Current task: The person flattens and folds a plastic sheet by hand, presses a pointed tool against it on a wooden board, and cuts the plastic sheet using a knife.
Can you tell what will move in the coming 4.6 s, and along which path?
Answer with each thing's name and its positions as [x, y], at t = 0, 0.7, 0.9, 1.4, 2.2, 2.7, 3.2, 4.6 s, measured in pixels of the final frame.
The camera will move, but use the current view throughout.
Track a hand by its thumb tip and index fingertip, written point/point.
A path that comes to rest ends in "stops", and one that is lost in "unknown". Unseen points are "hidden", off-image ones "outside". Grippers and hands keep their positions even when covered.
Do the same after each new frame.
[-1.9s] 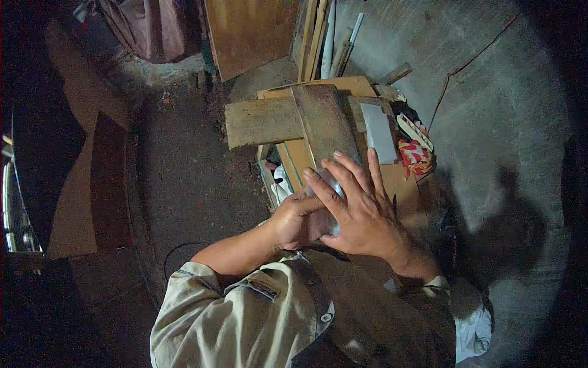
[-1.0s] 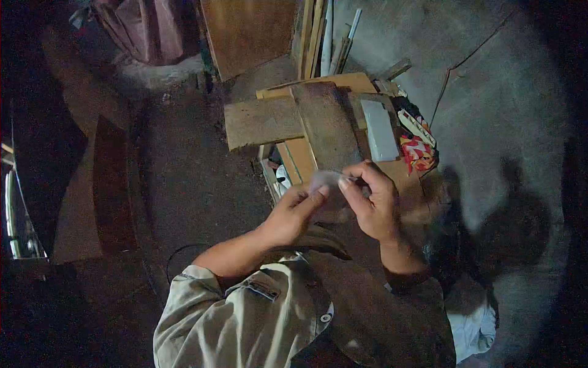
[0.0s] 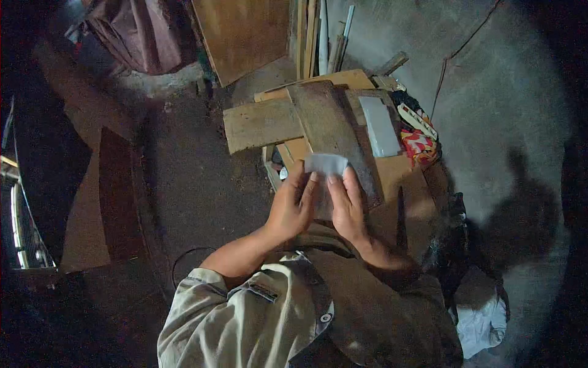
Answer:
translucent folded plastic sheet: [324, 184] [323, 188] [329, 184] [351, 175] [332, 180] [316, 190] [310, 189] [287, 237]
left hand: [314, 177]/[314, 170] [312, 171]/[307, 178] [315, 175]/[314, 174] [297, 172]/[297, 163] [318, 173]/[319, 165] [318, 180]/[328, 170] [307, 170]/[329, 168] [288, 227]/[307, 221]
right hand: [333, 177]/[332, 170] [333, 176]/[327, 170] [335, 176]/[332, 171] [355, 169]/[357, 162] [339, 177]/[336, 164] [322, 188]/[314, 171] [321, 214]/[317, 210] [289, 253]/[283, 192]

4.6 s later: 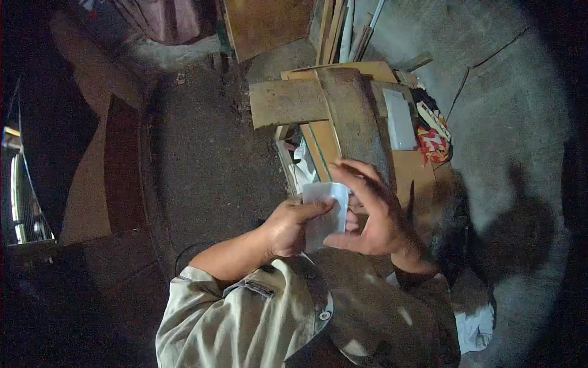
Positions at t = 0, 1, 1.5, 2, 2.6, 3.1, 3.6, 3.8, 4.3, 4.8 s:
translucent folded plastic sheet: [324, 213] [322, 216] [331, 206] [338, 205] [344, 193] [340, 200] [342, 186] [351, 191] [350, 192] [346, 197]
left hand: [328, 204]/[343, 200] [330, 194]/[346, 184] [335, 196]/[347, 188] [340, 201]/[349, 191] [335, 182]/[340, 180] [337, 182]/[334, 180] [325, 177]/[324, 179] [332, 186]/[330, 181] [331, 192]/[331, 172] [336, 187]/[333, 185]
right hand: [334, 228]/[337, 168] [331, 238]/[303, 192] [341, 222]/[361, 159] [352, 195]/[352, 186] [356, 180]/[349, 176] [348, 186]/[344, 182] [354, 193]/[353, 185] [364, 192]/[364, 183] [371, 190]/[371, 177] [355, 186]/[356, 189]

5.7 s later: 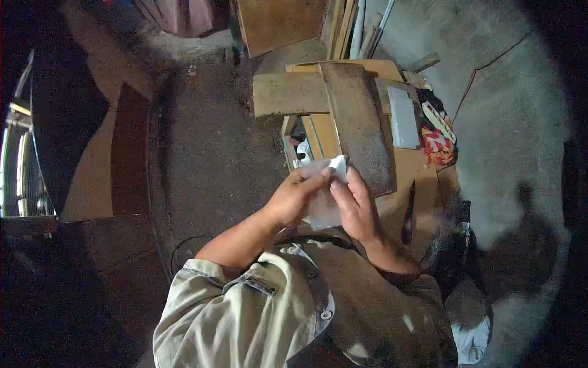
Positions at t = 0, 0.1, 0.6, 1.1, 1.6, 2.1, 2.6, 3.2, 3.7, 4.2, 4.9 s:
translucent folded plastic sheet: [324, 192] [324, 191] [321, 188] [320, 189] [315, 185] [339, 184] [337, 206] [330, 184] [328, 187] [327, 189] [323, 197]
left hand: [326, 173]/[336, 169] [324, 172]/[334, 168] [318, 167]/[333, 168] [319, 172]/[331, 168] [313, 164]/[328, 163] [324, 181]/[324, 173] [325, 197]/[327, 184] [321, 171]/[327, 169] [318, 169]/[324, 168] [326, 171]/[330, 165] [331, 181]/[343, 169]
right hand: [333, 183]/[329, 176] [332, 184]/[328, 177] [338, 183]/[330, 182] [336, 183]/[332, 191] [327, 195]/[325, 187] [356, 179]/[358, 175] [346, 189]/[346, 181] [342, 174]/[338, 174] [337, 177]/[335, 174] [340, 180]/[337, 174] [333, 191]/[328, 173]

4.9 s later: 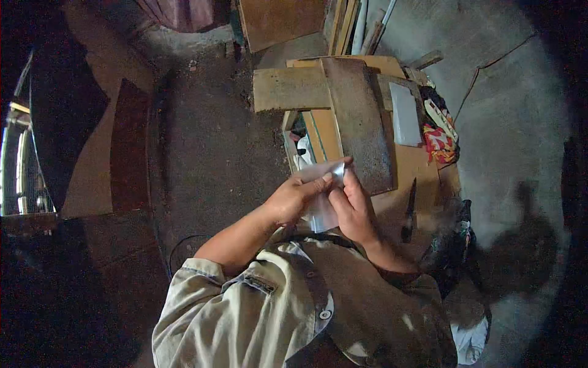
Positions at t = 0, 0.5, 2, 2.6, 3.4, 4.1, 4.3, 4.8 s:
translucent folded plastic sheet: [322, 195] [314, 202] [327, 236] [327, 239] [337, 201] [336, 190] [334, 189] [325, 199]
left hand: [331, 179]/[344, 167] [319, 185]/[341, 183] [329, 239]/[343, 226] [330, 241]/[345, 227] [328, 196]/[337, 200] [327, 183]/[328, 177] [326, 180]/[326, 173] [334, 189]/[342, 178]
right hand: [333, 188]/[329, 170] [365, 194]/[368, 182] [339, 222]/[328, 201] [344, 226]/[335, 199] [347, 194]/[349, 188] [347, 181]/[345, 174] [344, 179]/[342, 176] [336, 194]/[330, 179]

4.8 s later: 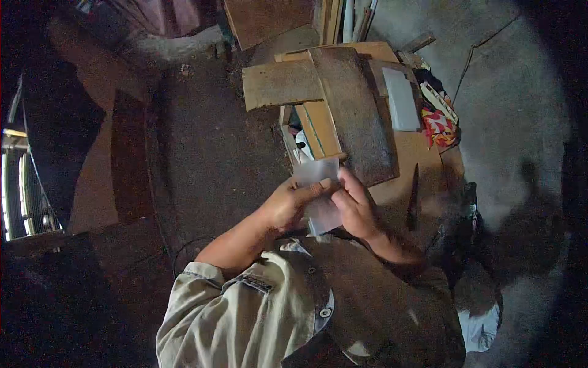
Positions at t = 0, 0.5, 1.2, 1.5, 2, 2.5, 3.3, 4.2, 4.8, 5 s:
translucent folded plastic sheet: [320, 195] [313, 187] [322, 223] [324, 236] [326, 236] [327, 235] [330, 242] [335, 244] [327, 237] [333, 214]
left hand: [327, 184]/[336, 171] [314, 166]/[334, 154] [331, 216]/[349, 203] [327, 236]/[352, 224] [328, 237]/[353, 224] [332, 237]/[352, 226] [337, 251]/[354, 246] [342, 258]/[367, 241] [332, 233]/[345, 234] [331, 211]/[338, 210]
right hand: [331, 188]/[324, 173] [329, 206]/[324, 194] [343, 212]/[335, 175] [341, 218]/[326, 191] [345, 216]/[330, 198] [345, 220]/[338, 202] [341, 217]/[335, 214] [338, 221]/[336, 224] [342, 219]/[340, 211] [344, 203]/[344, 197]

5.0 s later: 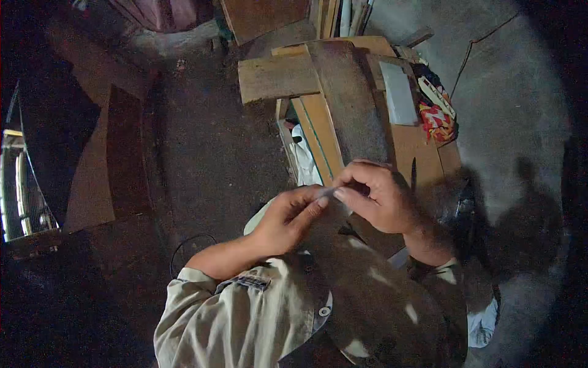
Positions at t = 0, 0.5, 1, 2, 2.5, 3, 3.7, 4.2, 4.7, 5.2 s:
translucent folded plastic sheet: [329, 207] [326, 186] [324, 185] [339, 169] [338, 170] [336, 173] [329, 177] [327, 177] [324, 176] [321, 189]
left hand: [327, 203]/[334, 203] [313, 173]/[306, 182] [315, 170]/[311, 170] [313, 169]/[314, 161] [316, 171]/[318, 161] [317, 174]/[321, 163] [319, 165]/[322, 162] [318, 163]/[322, 155] [318, 163]/[322, 158] [324, 168]/[338, 159]
right hand: [340, 195]/[340, 189] [341, 169]/[339, 165] [330, 171]/[328, 163] [358, 168]/[357, 164] [358, 169]/[357, 162] [355, 173]/[355, 162] [336, 166]/[331, 162] [335, 166]/[331, 161] [332, 166]/[331, 158] [329, 179]/[323, 167]

